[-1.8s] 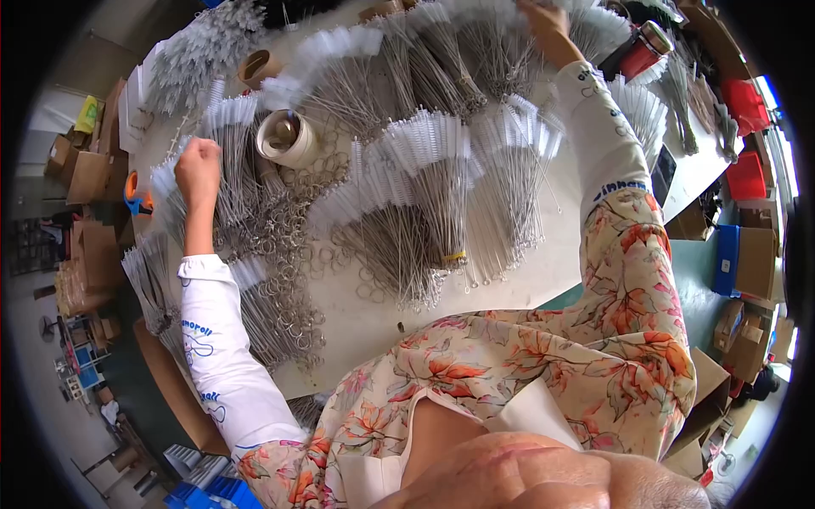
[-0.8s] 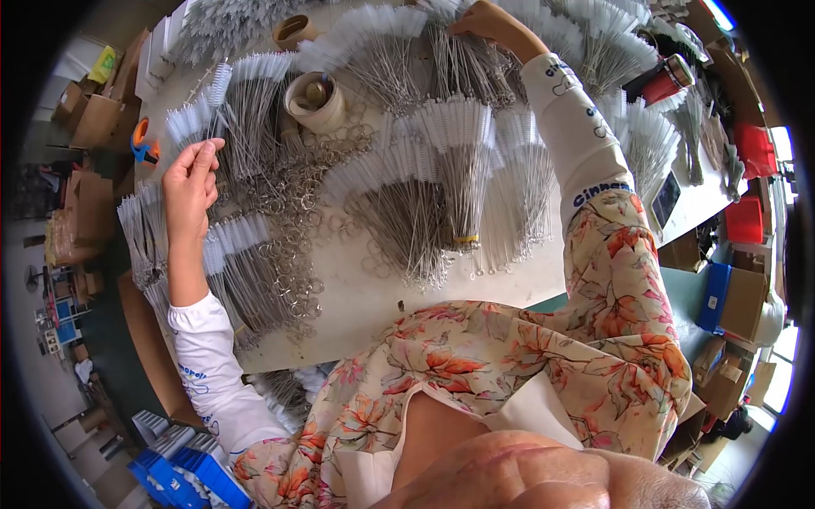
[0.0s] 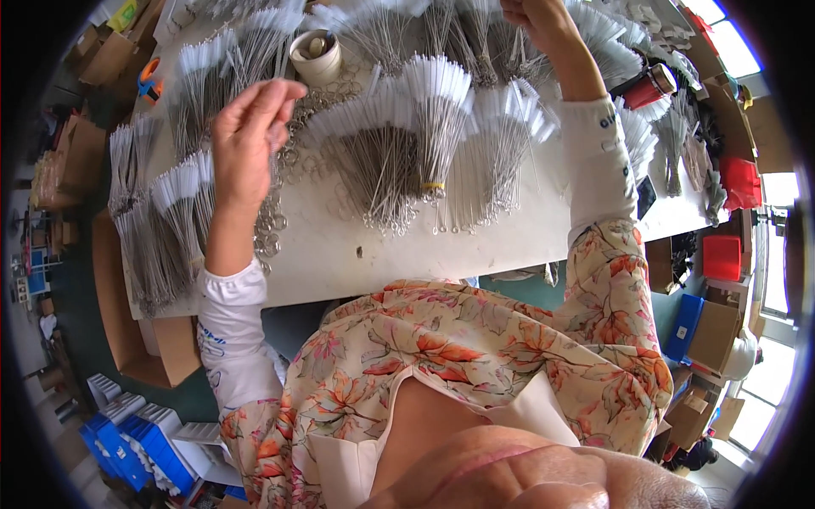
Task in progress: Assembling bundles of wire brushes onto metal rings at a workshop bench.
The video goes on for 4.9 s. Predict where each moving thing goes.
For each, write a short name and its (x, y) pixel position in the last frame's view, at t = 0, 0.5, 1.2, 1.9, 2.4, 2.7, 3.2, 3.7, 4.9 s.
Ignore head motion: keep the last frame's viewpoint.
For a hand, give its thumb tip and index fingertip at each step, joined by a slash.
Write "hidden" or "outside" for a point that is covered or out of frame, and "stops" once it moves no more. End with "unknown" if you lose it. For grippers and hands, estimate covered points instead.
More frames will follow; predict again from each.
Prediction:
bunch of white-bristled wire brushes: (274, 70) (325, 146) (445, 88) (474, 203) (441, 296) (517, 224) (381, 224) (403, 232) (336, 250)
metal split ring: hidden hidden hidden hidden hidden (330, 190) (327, 215) (329, 234) (310, 239)
left hand: (277, 85)/(300, 88) (340, 195)/(358, 200) (398, 135)/(409, 116) (318, 250)/(283, 159) (393, 304)/(385, 293) (324, 203)/(322, 189) (312, 211)/(311, 207) (305, 237)/(310, 225) (294, 251)/(290, 230)
right hand: outside (475, 5)/(469, 9) (375, 143)/(361, 120) (406, 221)/(406, 226) (390, 287)/(395, 301) (455, 236)/(446, 238) (325, 228)/(325, 228) (328, 265)/(324, 259) (312, 258)/(314, 259)

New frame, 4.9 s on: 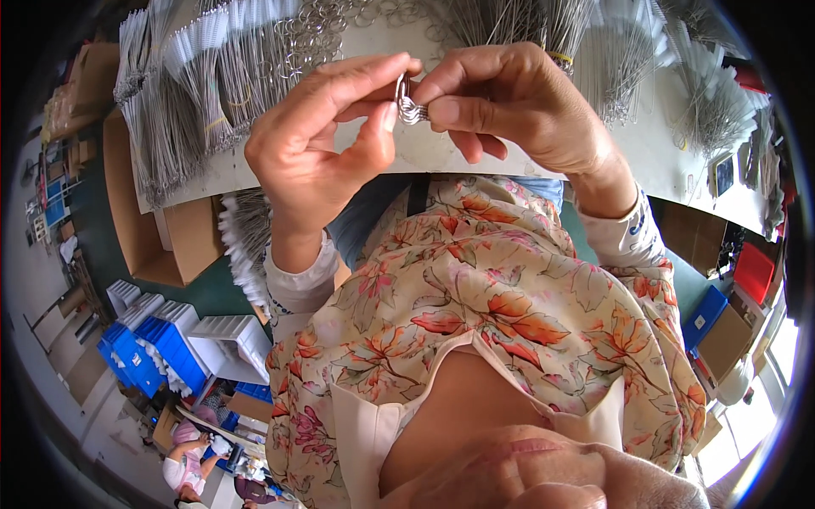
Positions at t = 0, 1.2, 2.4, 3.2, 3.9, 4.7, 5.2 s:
bunch of white-bristled wire brushes: (446, 115) (505, 122) stops
metal split ring: (402, 94) (371, 108) stops
bunch of white-bristled wire brushes: hidden (110, 91) (154, 92) (172, 77) (190, 96) (606, 3) (549, 135)
left hand: (389, 98)/(395, 58) (135, 100)/(135, 95) (146, 113)/(155, 99) (175, 93)/(184, 84) (199, 117)/(215, 103) (566, 43)/(575, 16) (524, 114)/(542, 86)
right hand: (429, 109)/(423, 116) outside (742, 84)/(731, 77) (701, 167)/(695, 159) (685, 61)/(679, 59) (605, 13)/outside (595, 30)/(568, 24)

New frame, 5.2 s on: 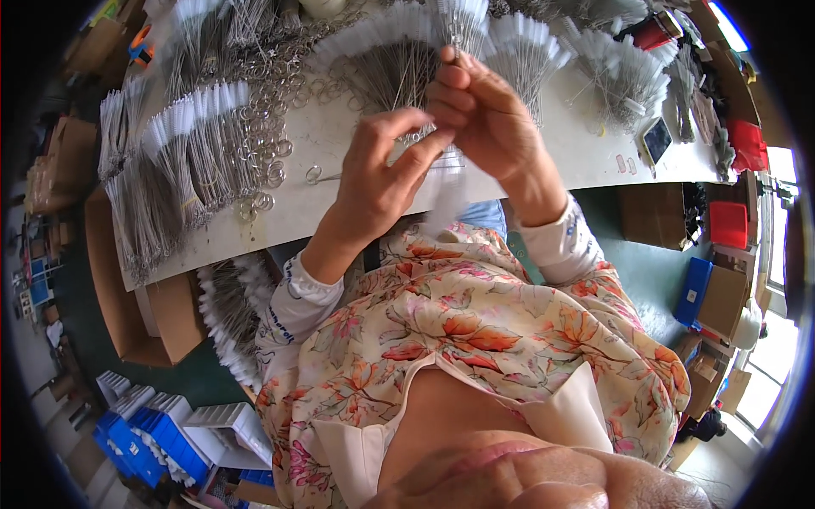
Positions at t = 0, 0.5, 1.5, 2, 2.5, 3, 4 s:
bunch of white-bristled wire brushes: (427, 163) (427, 163) (342, 198) (381, 198) (379, 194) (365, 204) (299, 227)
metal split ring: (313, 174) (314, 180) (318, 197) (332, 179) (332, 167) (330, 169) (275, 188)
bunch of white-bristled wire brushes: (451, 159) (427, 168) (382, 201) (377, 169) (368, 168) (382, 192) (351, 203)
left hand: (430, 150)/(432, 121) (402, 190)/(393, 150) (307, 194)/(319, 181) (329, 187)/(321, 155) (319, 168)/(320, 137) (331, 172)/(332, 146) (257, 184)/(269, 176)
right hand: (467, 62)/(443, 66) (405, 167)/(400, 180) (359, 200)/(353, 201) (364, 164)/(355, 175) (353, 167)/(349, 163) (360, 179)/(352, 176) (297, 184)/(295, 184)

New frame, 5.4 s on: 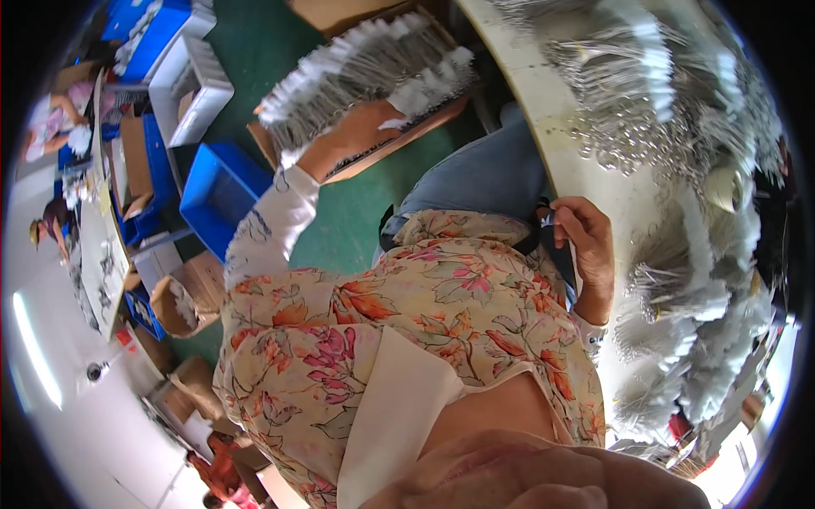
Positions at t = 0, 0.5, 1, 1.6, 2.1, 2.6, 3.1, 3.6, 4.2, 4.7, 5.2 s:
bunch of white-bristled wire brushes: hidden hidden hidden (707, 48) hidden (737, 86) (744, 297) (608, 347) (584, 347) (585, 359) (623, 333)
left hand: (392, 134)/(401, 117) (687, 85)/(689, 88) (686, 50)/(681, 41) (706, 65)/(701, 61) (761, 121)/(753, 117) (719, 94)/(706, 107) (714, 317)/(723, 319) (628, 353)/(644, 365) (576, 323)/(602, 315) (586, 325)/(610, 327) (635, 249)/(633, 238)
right hand: (561, 211)/(552, 205) (677, 273)/(675, 261) (743, 239)/(739, 241) (762, 245)/(759, 243) (748, 274)/(744, 274) (714, 329)/(710, 336) (744, 374)/(747, 356) (664, 354)/(666, 339) (587, 327)/(583, 321) (594, 339)/(581, 333) (625, 314)/(622, 306)

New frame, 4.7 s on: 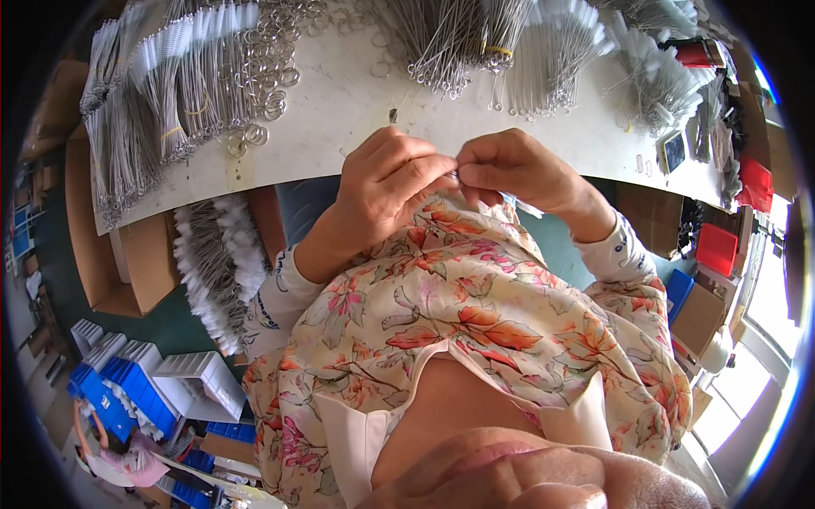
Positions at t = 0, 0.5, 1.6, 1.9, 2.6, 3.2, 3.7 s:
bunch of white-bristled wire brushes: (490, 188) (493, 114) (409, 99) (389, 93) (377, 123) (376, 112) (380, 130)
metal split ring: hidden (379, 72) (379, 104) (366, 89) (358, 127) (358, 114) (349, 117)
left hand: (444, 175)/(451, 147) (378, 80)/(370, 78) (369, 112)/(362, 70) (351, 93)/(359, 50) (342, 130)/(347, 96) (349, 118)/(351, 85) (339, 126)/(333, 84)
right hand: (465, 170)/(458, 181) (463, 107)/(453, 107) (410, 91)/(392, 96) (387, 82)/(381, 87) (383, 115)/(378, 132) (378, 102)/(370, 110) (382, 124)/(372, 135)

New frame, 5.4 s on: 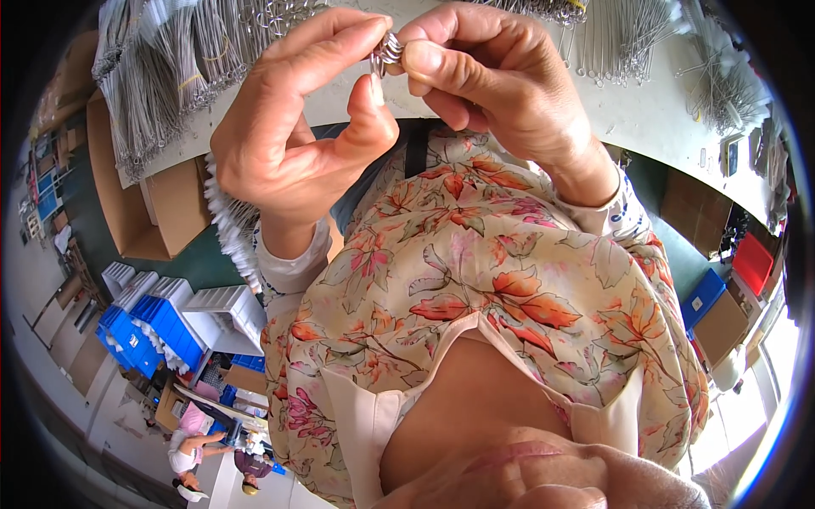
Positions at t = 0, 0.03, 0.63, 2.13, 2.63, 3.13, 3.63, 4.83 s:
bunch of white-bristled wire brushes: (405, 56) (405, 56) (399, 52) (399, 54) (402, 65) (410, 89) (418, 110) (474, 93)
metal split ring: (378, 60) (379, 60) (372, 55) (363, 57) (382, 63) (390, 84) (388, 92) (388, 77)
left hand: (370, 65)/(356, 16) (369, 64)/(355, 15) (357, 64)/(351, 11) (356, 71)/(333, 20) (376, 71)/(365, 23) (386, 93)/(384, 53) (373, 100)/(380, 67) (371, 82)/(380, 46)
right hand: (415, 51)/(395, 67) (415, 50)/(395, 66) (405, 54)/(384, 63) (416, 62)/(399, 49) (430, 61)/(406, 62) (415, 91)/(404, 92) (422, 106)/(414, 111) (423, 68)/(399, 53)

